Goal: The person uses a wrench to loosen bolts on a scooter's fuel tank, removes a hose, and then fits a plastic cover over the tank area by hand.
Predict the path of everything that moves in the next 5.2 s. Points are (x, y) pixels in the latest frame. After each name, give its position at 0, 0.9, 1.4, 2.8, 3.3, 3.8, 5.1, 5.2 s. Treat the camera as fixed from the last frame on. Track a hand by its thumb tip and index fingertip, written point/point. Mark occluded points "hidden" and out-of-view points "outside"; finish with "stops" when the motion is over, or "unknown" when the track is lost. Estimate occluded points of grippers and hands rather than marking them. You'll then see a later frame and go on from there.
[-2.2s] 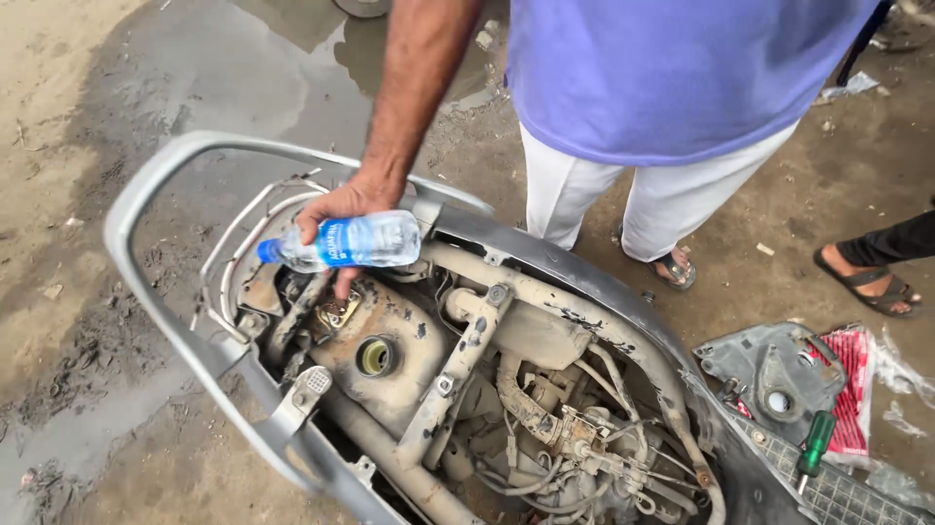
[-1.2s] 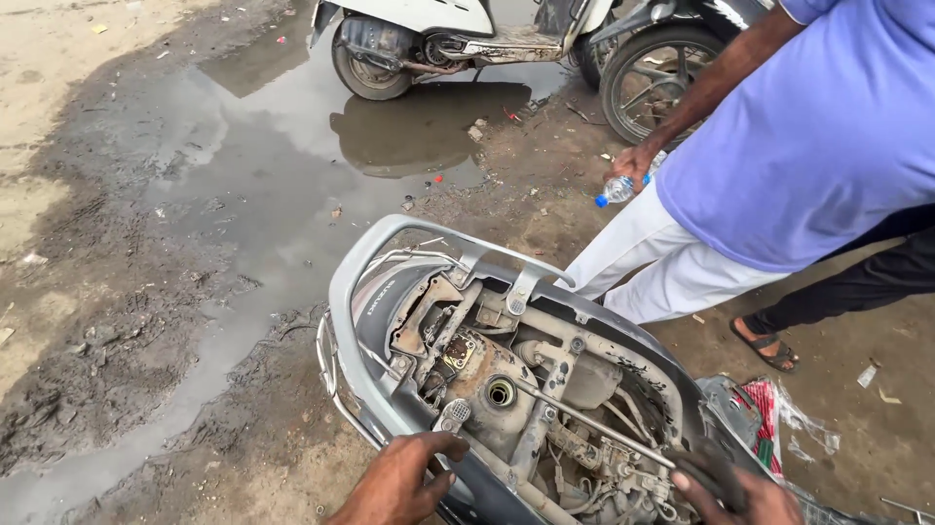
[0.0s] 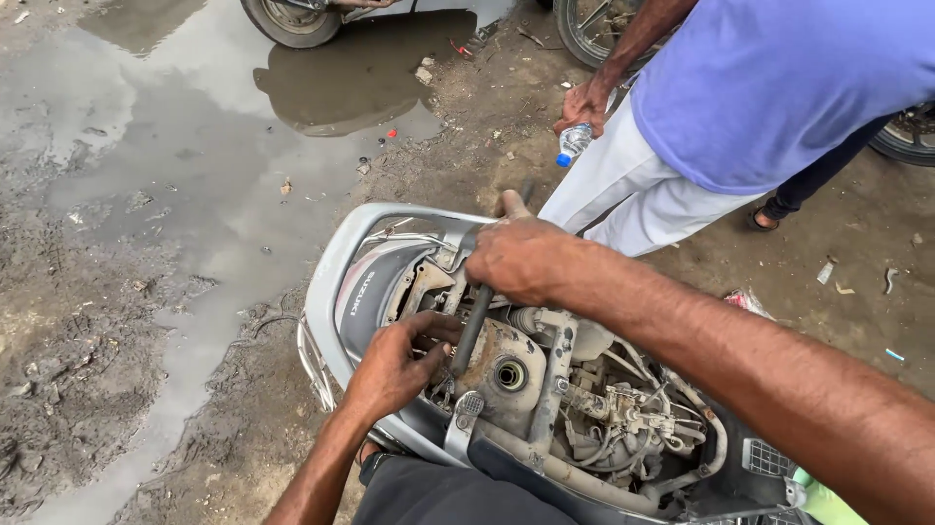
T-handle wrench with dark grip: (479, 309) (492, 304) (487, 272) (570, 279) (551, 318) (497, 291) (513, 274) (517, 281)
left hand: (447, 355)/(457, 332) (492, 332)/(485, 307) (481, 314)/(468, 286) (523, 279)/(586, 267) (560, 230)/(554, 178) (527, 271)/(529, 258) (448, 189)/(453, 186) (465, 198)/(455, 198)
right hand: (493, 286)/(493, 296) (501, 303)/(500, 300) (491, 298)/(480, 289) (594, 285)/(586, 257) (549, 357)/(557, 311) (632, 398)/(622, 373) (573, 296)/(578, 295) (579, 309)/(582, 288)

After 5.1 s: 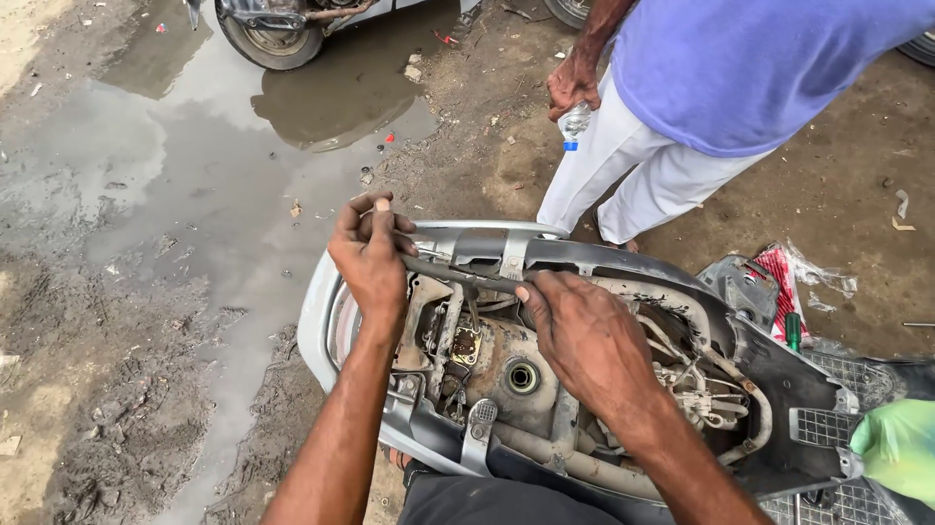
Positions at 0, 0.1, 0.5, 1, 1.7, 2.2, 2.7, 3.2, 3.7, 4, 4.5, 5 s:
T-handle wrench with dark grip: (465, 280) (470, 286) (456, 290) (467, 292) (465, 292) (480, 300) (472, 299) (474, 290) (466, 285) (464, 305) (473, 298) (458, 263)
left hand: (381, 209)/(388, 203) (401, 213)/(396, 213) (451, 284)/(444, 273) (477, 266)/(459, 251) (480, 271)/(471, 250) (473, 245)/(462, 223) (474, 254)/(462, 229) (486, 249)/(485, 244) (458, 230)/(462, 221) (455, 255)/(458, 244) (463, 255)/(462, 245) (475, 284)/(484, 240)
right hand: (525, 292)/(536, 287) (531, 305)/(536, 280) (635, 329)/(624, 303) (655, 401)/(644, 386) (581, 329)/(562, 317) (437, 215)/(447, 193) (453, 205)/(448, 195) (495, 264)/(473, 258) (479, 325)/(474, 309) (484, 339)/(487, 333) (493, 337)/(495, 327) (460, 327)/(455, 321)

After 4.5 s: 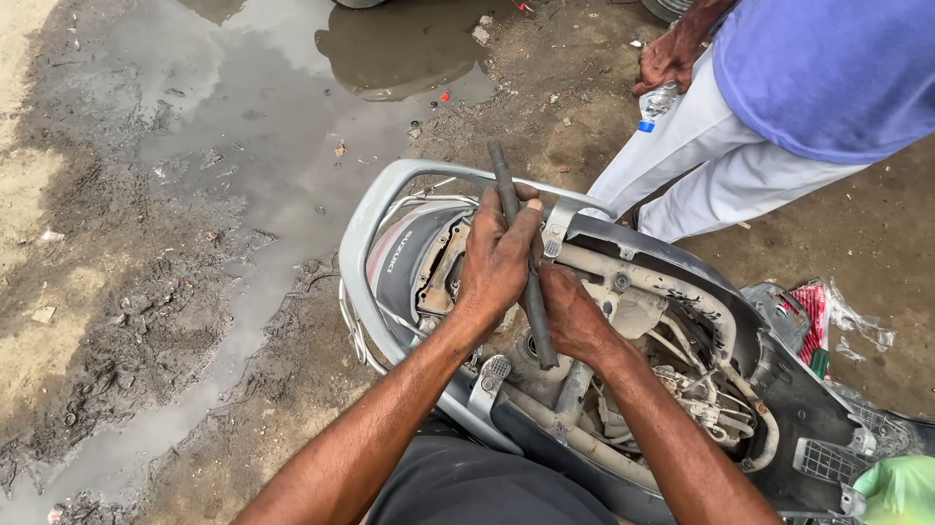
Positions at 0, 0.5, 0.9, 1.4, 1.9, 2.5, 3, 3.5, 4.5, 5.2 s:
T-handle wrench with dark grip: (523, 260) (517, 222) (522, 251) (535, 268) (521, 272) (506, 258) (524, 263) (523, 277) (513, 270) (526, 281)
left hand: (533, 208)/(530, 202) (531, 244)/(550, 204) (564, 265)/(551, 235) (535, 257)/(509, 236) (547, 314)/(543, 255) (432, 170)/(438, 175) (514, 242)/(500, 227) (534, 250)/(513, 229) (531, 241)/(530, 219) (530, 318)/(488, 255)
right hand: (527, 305)/(532, 296) (501, 285)/(497, 279) (515, 291)/(519, 284) (522, 297)/(521, 294) (585, 227)/(585, 197) (573, 272)/(579, 263) (673, 267)/(654, 239) (679, 317)/(671, 297) (549, 215)/(537, 205) (520, 200)/(502, 229)

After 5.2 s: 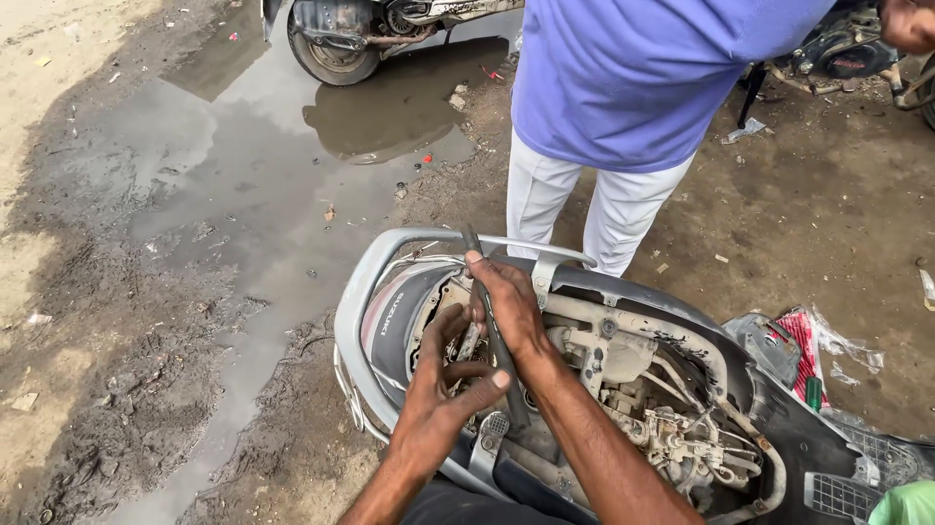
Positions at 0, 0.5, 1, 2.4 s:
T-handle wrench with dark grip: (494, 330) (493, 342) (484, 346) (482, 347)
left hand: (492, 368)/(454, 309) (527, 403)/(476, 349) (499, 414)/(478, 383) (477, 422)/(465, 368)
right hand: (478, 254)/(467, 282) (463, 249)/(443, 261) (467, 248)/(460, 268) (509, 260)/(474, 264)

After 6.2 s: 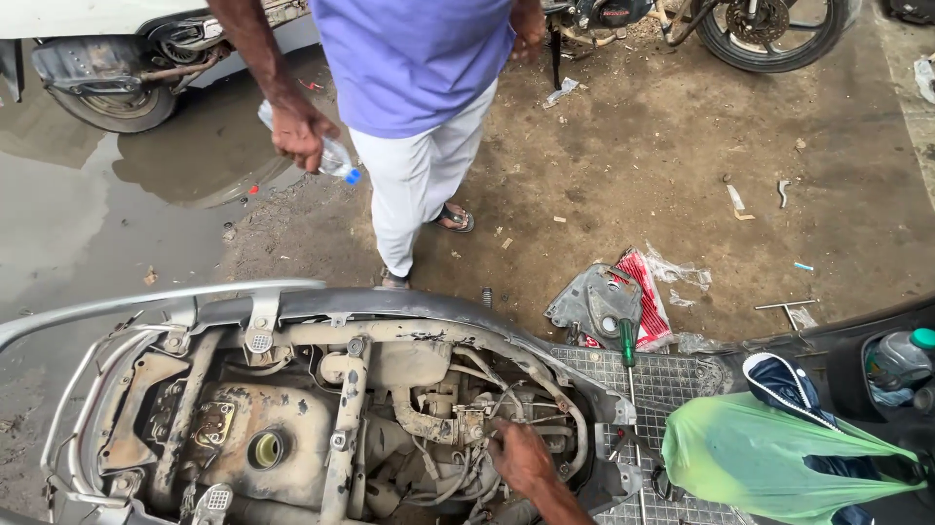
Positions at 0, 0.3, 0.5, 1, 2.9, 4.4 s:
gray plastic fuel tank cover: (596, 305) (596, 305) (596, 305) (596, 305) (596, 305) (397, 402)
right hand: (494, 438)/(486, 428) (417, 515)/(428, 494) outside outside (648, 274)/(678, 234) outside/(458, 505)

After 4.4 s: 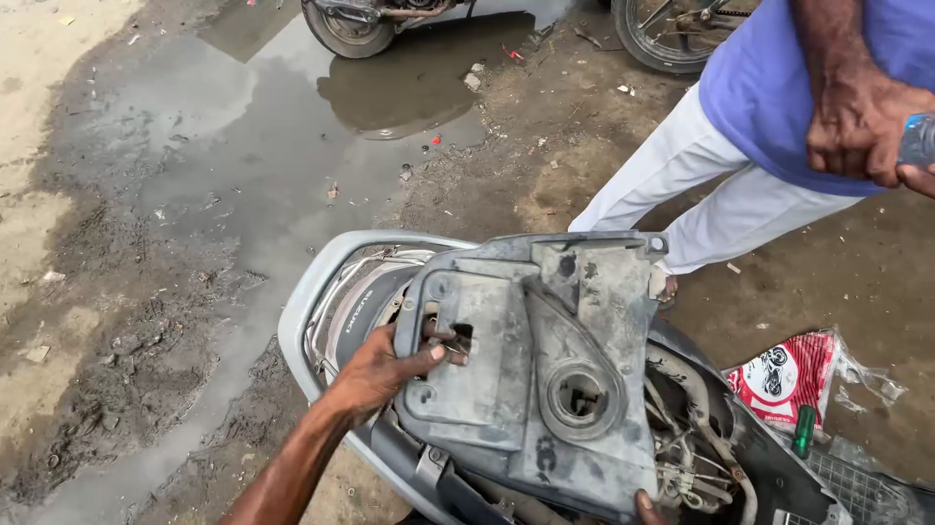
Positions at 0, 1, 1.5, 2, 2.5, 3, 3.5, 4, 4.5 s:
gray plastic fuel tank cover: (533, 367) (462, 411) (461, 407) (475, 403) (475, 415) (489, 396) stops
left hand: (443, 358)/(445, 345) (394, 315)/(378, 315) (395, 306)/(382, 305) (399, 299)/(384, 295) (399, 317)/(383, 314) (401, 309)/(387, 305) (400, 287)/(397, 285) (393, 295)/(386, 286) (405, 286)/(400, 275)
right hand: (635, 500)/(619, 480) (536, 425)/(546, 419) (534, 419)/(543, 412) (536, 409)/(551, 397) (551, 415)/(561, 411) (548, 414)/(548, 411) (531, 400)/(572, 417) (527, 389)/(567, 396) (531, 396)/(572, 405)

